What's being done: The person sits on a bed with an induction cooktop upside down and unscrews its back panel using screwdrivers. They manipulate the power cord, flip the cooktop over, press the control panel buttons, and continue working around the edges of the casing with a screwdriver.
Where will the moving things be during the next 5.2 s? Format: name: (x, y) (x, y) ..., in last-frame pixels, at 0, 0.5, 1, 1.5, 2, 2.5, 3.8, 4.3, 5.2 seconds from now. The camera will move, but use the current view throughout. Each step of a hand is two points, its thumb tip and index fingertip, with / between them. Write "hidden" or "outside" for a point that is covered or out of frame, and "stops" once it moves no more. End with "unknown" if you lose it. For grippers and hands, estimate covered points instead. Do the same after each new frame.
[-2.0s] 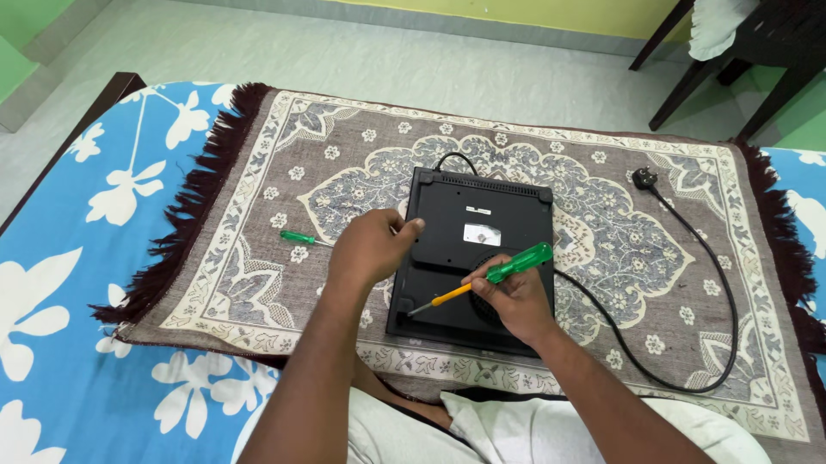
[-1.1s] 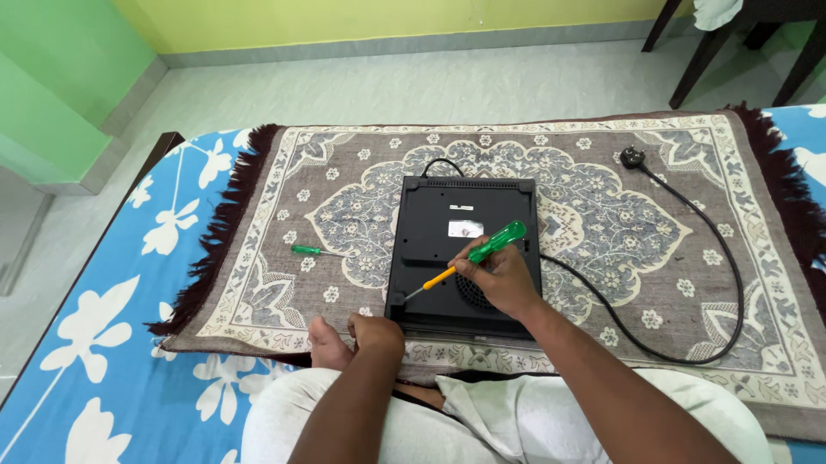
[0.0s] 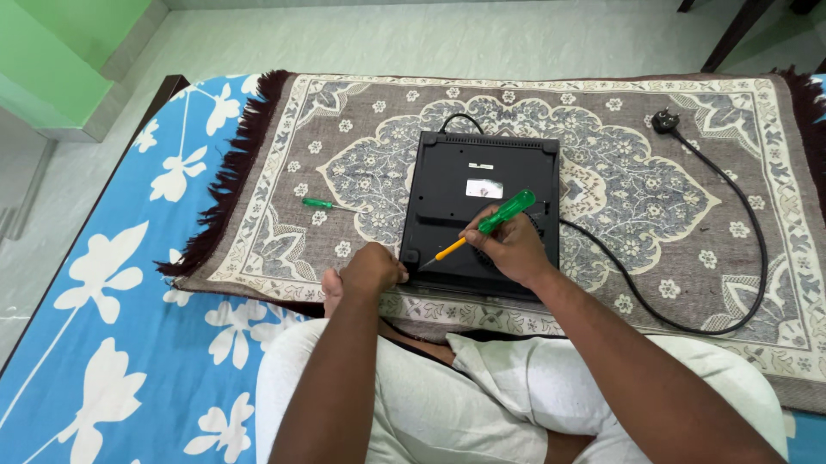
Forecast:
large green and yellow screwdriver: (479, 229) (478, 235) (469, 246) (454, 256) (450, 262) (452, 261) hidden (448, 260) (424, 236)
left hand: (403, 279)/(401, 275) (409, 282)/(392, 277) (408, 289)/(388, 278) (388, 240)/(384, 236) (378, 229)/(377, 229) (386, 229)/(386, 230) (391, 223)/(389, 223) (391, 224)/(390, 225) (425, 243)/(433, 222)
right hand: (467, 235)/(468, 233) (466, 240)/(467, 240) (455, 254)/(458, 254) (436, 266)/(441, 260) stops

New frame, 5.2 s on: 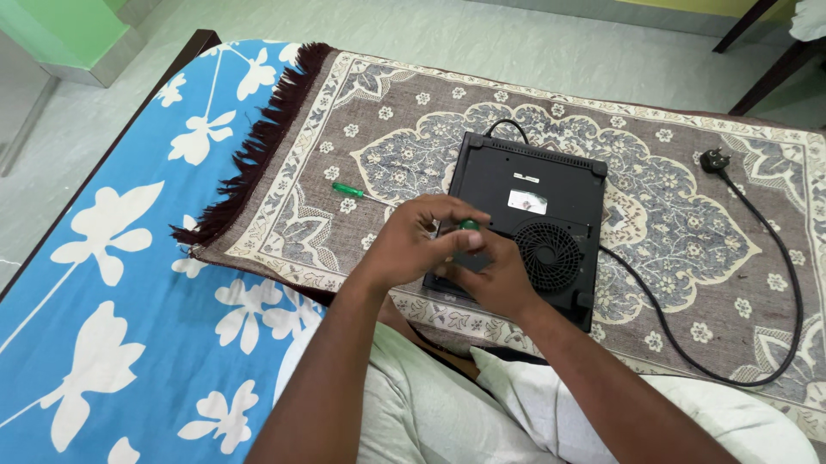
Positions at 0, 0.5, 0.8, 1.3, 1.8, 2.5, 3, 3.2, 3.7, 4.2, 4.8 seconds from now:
large green and yellow screwdriver: (466, 232) (456, 230) (457, 227) (459, 222) (456, 217) (469, 235) (463, 216) (460, 213) (458, 220) (483, 236) (484, 239)
left hand: (472, 241)/(482, 219) (466, 215)/(480, 202) (470, 216)/(477, 197) (479, 221)/(470, 200) (484, 210)/(475, 197) (494, 194)/(468, 189) (509, 217)/(469, 212) (506, 211)/(466, 210) (506, 220)/(470, 221) (525, 238)/(497, 233) (522, 235)/(520, 218)
right hand: (442, 266)/(448, 249) (456, 241)/(456, 231) (455, 236)/(462, 220) (454, 231)/(460, 223) (447, 228)/(457, 217) (443, 243)/(463, 237) (439, 260)/(463, 217) (447, 299)/(463, 236) (467, 297)/(462, 245) (470, 291)/(480, 247) (483, 263)/(491, 234)

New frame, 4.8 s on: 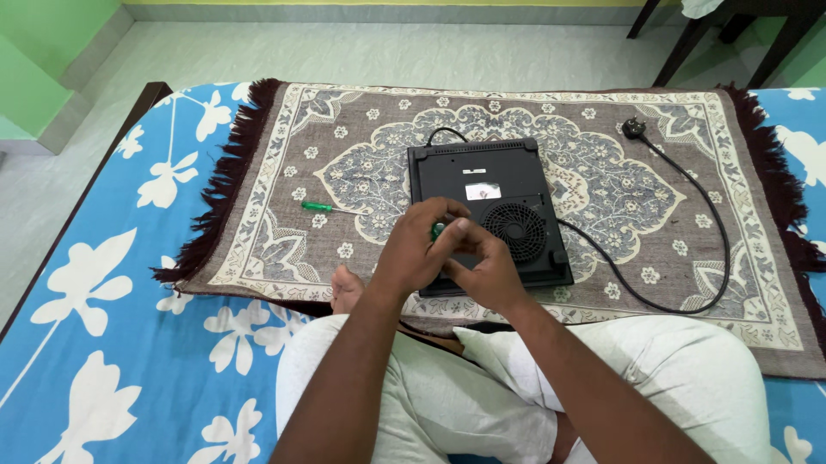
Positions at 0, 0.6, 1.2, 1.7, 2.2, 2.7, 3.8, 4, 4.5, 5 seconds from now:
left hand: (464, 222)/(462, 209) (451, 215)/(453, 204) (454, 215)/(456, 201) (463, 225)/(451, 211) (458, 231)/(442, 217) (440, 232)/(459, 222) (450, 248)/(437, 228) (452, 248)/(439, 229) (446, 251)/(441, 231) (444, 251)/(442, 232)
right hand: (443, 257)/(445, 230) (541, 210)/(578, 171) (437, 266)/(436, 237) (442, 251)/(442, 238) (440, 252)/(436, 242) (434, 264)/(431, 253) (438, 258)/(432, 242) (442, 264)/(427, 251) (433, 263)/(432, 254) (431, 265)/(430, 260)

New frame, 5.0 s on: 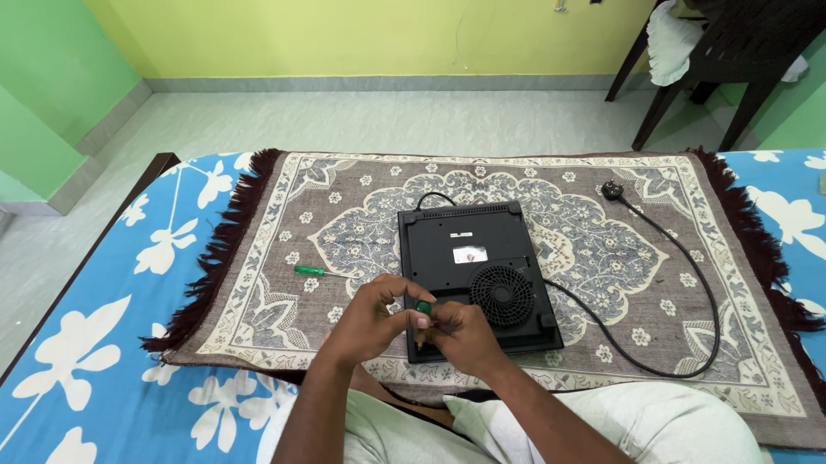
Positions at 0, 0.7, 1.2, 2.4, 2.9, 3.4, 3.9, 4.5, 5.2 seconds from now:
large green and yellow screwdriver: (423, 314) (421, 321) (427, 318) (616, 274) (623, 290) stops
left hand: (429, 322)/(427, 302) (425, 324)/(429, 305) (425, 312)/(429, 292) (429, 345)/(401, 295) (427, 350)/(400, 304) (426, 351)/(401, 315) (426, 352)/(401, 318) (435, 354)/(401, 351) (407, 331)/(387, 331)
right hand: (419, 334)/(418, 329) (416, 340)/(418, 327) (419, 334)/(419, 326) (581, 279)/(590, 268) (616, 275)/(622, 268) (642, 285)/(640, 275) (649, 285)/(649, 275) (556, 259)/(550, 268) (531, 303)/(536, 317)

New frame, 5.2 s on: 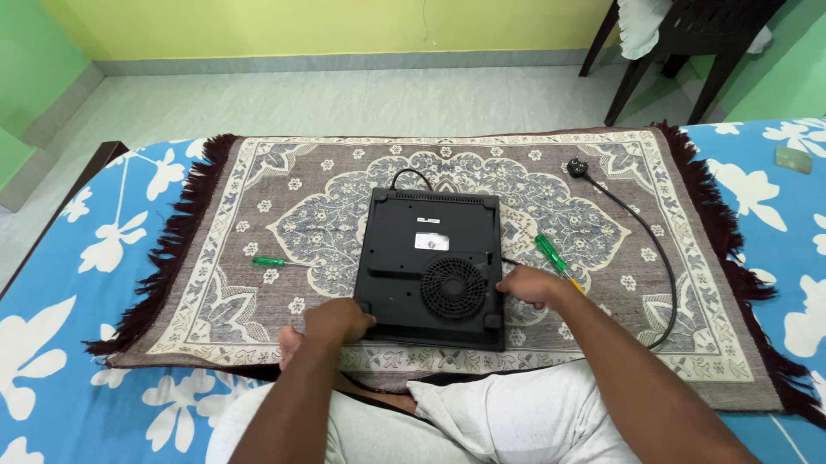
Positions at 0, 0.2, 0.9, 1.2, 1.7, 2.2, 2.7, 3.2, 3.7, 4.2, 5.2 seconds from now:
black induction cooktop: (430, 267) (424, 265) (417, 266) (414, 264) (413, 259) (416, 261) (418, 260) (416, 260) (417, 264) (415, 262) (421, 256)
left hand: (373, 319)/(354, 319) (356, 299)/(339, 303) (430, 351)/(401, 360) (418, 323)/(392, 346) (356, 273)/(339, 291) (397, 302)/(359, 258) (388, 314)/(344, 270) (387, 323)/(355, 315) (421, 349)/(390, 346) (401, 315)/(370, 324) (393, 284)/(369, 304)
right hand: (499, 284)/(505, 298) (485, 298)/(494, 311) (482, 211)/(500, 200) (486, 222)/(513, 217) (478, 289)/(509, 298) (526, 287)/(516, 287) (519, 295)/(511, 287) (508, 242)/(503, 223) (493, 213)/(479, 195) (513, 238)/(506, 222) (520, 301)/(522, 310)

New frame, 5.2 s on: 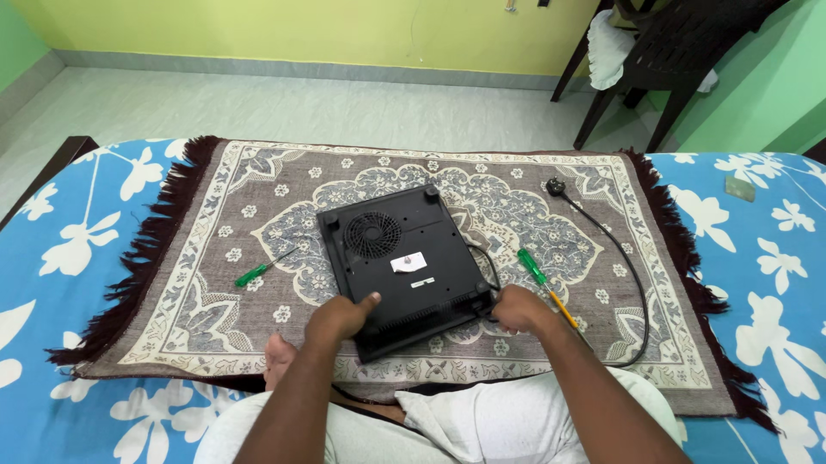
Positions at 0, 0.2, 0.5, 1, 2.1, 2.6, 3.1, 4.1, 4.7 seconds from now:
large green and yellow screwdriver: (549, 289) (549, 289) (549, 289) (549, 289) (549, 289) (549, 289) (545, 286) (497, 285) (490, 287)
black power cord with plug: (645, 338) (635, 339) (626, 339) (623, 336) (617, 332) (618, 336) (620, 326) stops
left hand: (376, 295)/(350, 315) (367, 287)/(340, 300) (373, 300)/(326, 273) stops
right hand: (498, 313)/(500, 322) (479, 327)/(483, 335) (471, 327)/(478, 332) (478, 323)/(473, 320) (464, 325)/(477, 326) (465, 321)/(477, 325) (532, 287)/(544, 274) (495, 284)/(491, 281) (489, 286)/(485, 282)

